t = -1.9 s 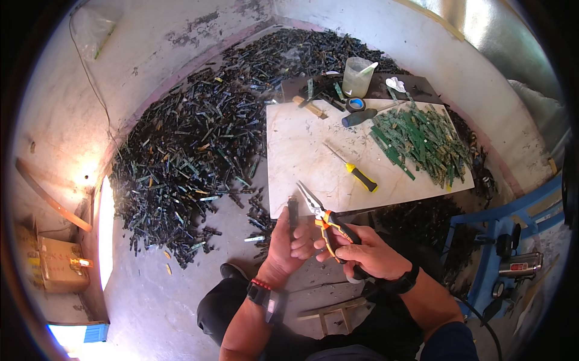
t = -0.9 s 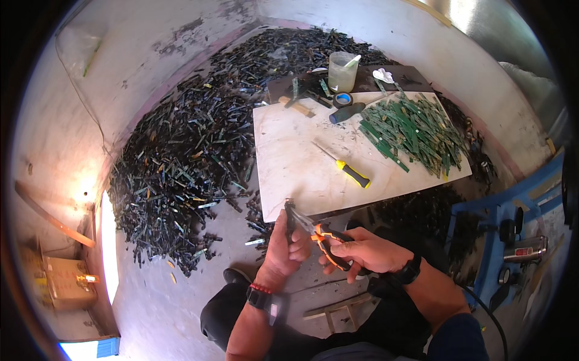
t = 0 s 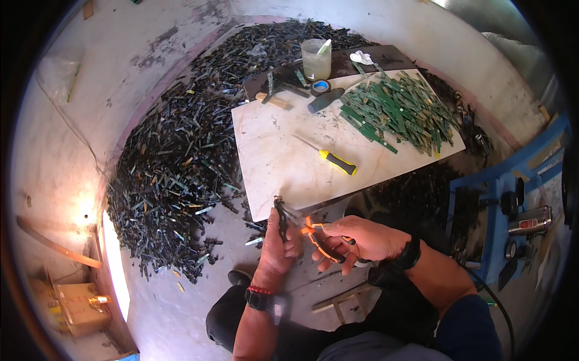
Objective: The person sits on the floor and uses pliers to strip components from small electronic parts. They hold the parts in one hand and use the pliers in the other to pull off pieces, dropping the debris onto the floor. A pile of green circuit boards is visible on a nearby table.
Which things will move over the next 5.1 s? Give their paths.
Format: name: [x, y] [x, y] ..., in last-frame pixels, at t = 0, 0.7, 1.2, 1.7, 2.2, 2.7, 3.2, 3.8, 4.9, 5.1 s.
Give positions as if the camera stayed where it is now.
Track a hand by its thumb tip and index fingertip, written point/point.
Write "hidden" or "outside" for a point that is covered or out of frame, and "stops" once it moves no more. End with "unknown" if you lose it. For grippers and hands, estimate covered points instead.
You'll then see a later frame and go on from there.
right hand: [327, 227]/[312, 242] [327, 227]/[310, 246] [329, 226]/[318, 248] [328, 228]/[321, 247] [322, 230]/[328, 246] [320, 244]/[318, 256] [319, 237]/[311, 254] [322, 226]/[314, 246] [328, 236]/[323, 254] [328, 233]/[323, 253]

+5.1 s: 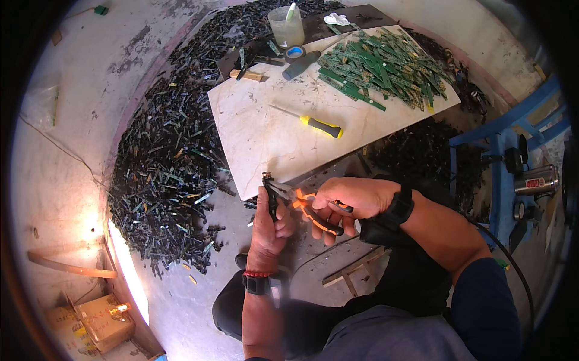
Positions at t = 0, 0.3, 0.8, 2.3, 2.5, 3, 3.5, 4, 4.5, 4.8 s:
orange and black needle-nose pliers: [300, 200] [299, 200] [299, 198] [300, 203] [297, 201] [296, 239] [333, 282] [335, 301] [341, 276] [346, 266]
narrow black electronic strip: [271, 196] [270, 196] [269, 196] [270, 196] [270, 197] [252, 232] [305, 268] [309, 268] [302, 264] [315, 264]
left hand: [258, 189]/[276, 216] [257, 188]/[276, 216] [258, 189]/[276, 216] [256, 189]/[277, 213] [255, 190]/[282, 214] [238, 231]/[276, 235] [286, 270]/[310, 278] [289, 271]/[308, 273] [285, 262]/[306, 261] [300, 262]/[312, 262]
right hand: [318, 204]/[316, 226] [317, 203]/[313, 225] [315, 200]/[312, 221] [309, 217]/[317, 221] [311, 219]/[321, 217] [314, 252]/[321, 240] [347, 281]/[347, 273] [345, 307]/[343, 310] [357, 279]/[358, 269] [362, 264]/[360, 256]

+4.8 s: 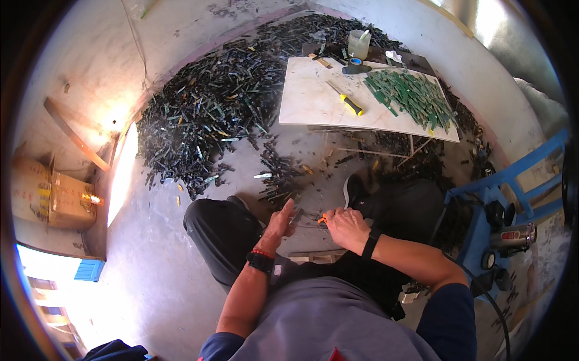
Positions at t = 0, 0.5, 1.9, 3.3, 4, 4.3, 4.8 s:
orange and black needle-nose pliers: [323, 220] [324, 219] [329, 204] [333, 210] stops
narrow black electronic strip: [298, 214] [303, 216] [292, 208] [302, 203] [306, 206] stops
left hand: [288, 200]/[295, 215] [301, 216]/[301, 230] [285, 201]/[297, 216] [297, 207]/[302, 223] [301, 212]/[303, 229] [302, 213]/[301, 229] [303, 217]/[299, 227]
right hand: [336, 224]/[338, 218] [335, 222]/[337, 216] [335, 217]/[327, 213] [340, 223]/[345, 224] [340, 225]/[343, 232] stops

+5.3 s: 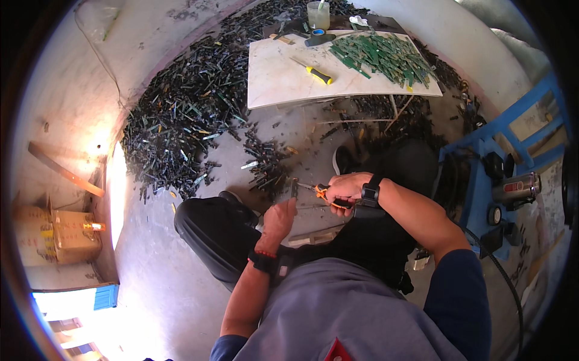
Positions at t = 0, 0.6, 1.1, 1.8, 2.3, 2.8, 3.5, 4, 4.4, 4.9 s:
orange and black needle-nose pliers: [321, 190] [311, 188] [307, 187] [310, 209] [307, 213] [309, 212] [324, 155] [316, 175] [337, 163] [315, 184]
narrow black electronic strip: [294, 191] [284, 182] [282, 178] [292, 199] [272, 192] [273, 190] [299, 191] [301, 200] [307, 179] [298, 198]
left hand: [295, 201]/[293, 212] [283, 192]/[290, 208] [279, 185]/[294, 206] [278, 189]/[288, 207] [266, 183]/[279, 193] [266, 183]/[279, 194] [284, 185]/[293, 207] [286, 185]/[300, 209] [278, 180]/[301, 201] [281, 181]/[300, 201]
right hand: [331, 204]/[334, 209] [321, 199]/[313, 204] [314, 198]/[307, 201] [324, 217]/[325, 208] [318, 222]/[313, 226] [322, 222]/[324, 220] [318, 172]/[319, 166] [314, 189]/[309, 177] [328, 175]/[328, 172] [306, 202]/[308, 195]

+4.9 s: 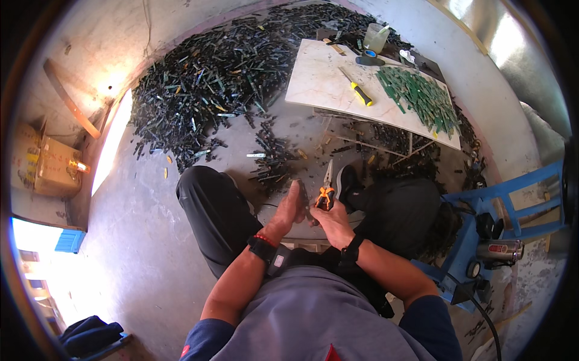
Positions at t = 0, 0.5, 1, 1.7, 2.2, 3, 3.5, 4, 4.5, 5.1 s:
orange and black needle-nose pliers: [326, 194] [321, 191] [322, 190] [317, 207] stops
narrow black electronic strip: [305, 203] [308, 195] [307, 193] [301, 189] [301, 189] [301, 189] stops
left hand: [293, 181]/[304, 206] [304, 186]/[312, 204] [304, 187]/[308, 207] [296, 183]/[299, 205] [299, 186]/[298, 205] [303, 190]/[298, 207] [301, 191]/[298, 207] [302, 191]/[297, 208] stops
right hand: [312, 209]/[316, 203] [308, 210]/[312, 200] [314, 203]/[314, 202] [322, 212]/[310, 222] [321, 215]/[308, 225] [318, 213]/[309, 225] [317, 216]/[310, 228] [317, 215]/[310, 228] [315, 219]/[312, 229] [318, 221]/[319, 232]

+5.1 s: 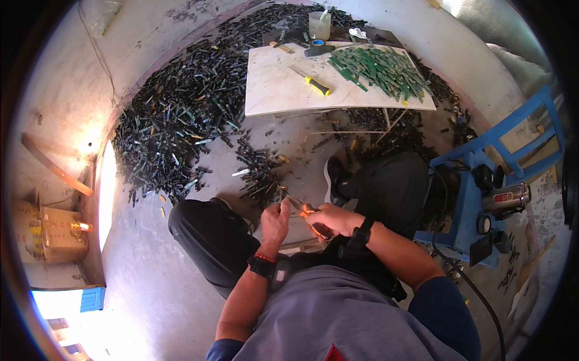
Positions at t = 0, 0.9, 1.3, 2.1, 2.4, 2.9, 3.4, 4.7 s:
left hand: [286, 200]/[284, 216] [274, 194]/[281, 214] stops
right hand: [308, 221]/[312, 232] [309, 228]/[311, 235] [305, 225]/[302, 236] [300, 218]/[292, 227] [303, 217]/[295, 229] [300, 219]/[294, 230] [302, 220]/[296, 230] [301, 209]/[292, 222]

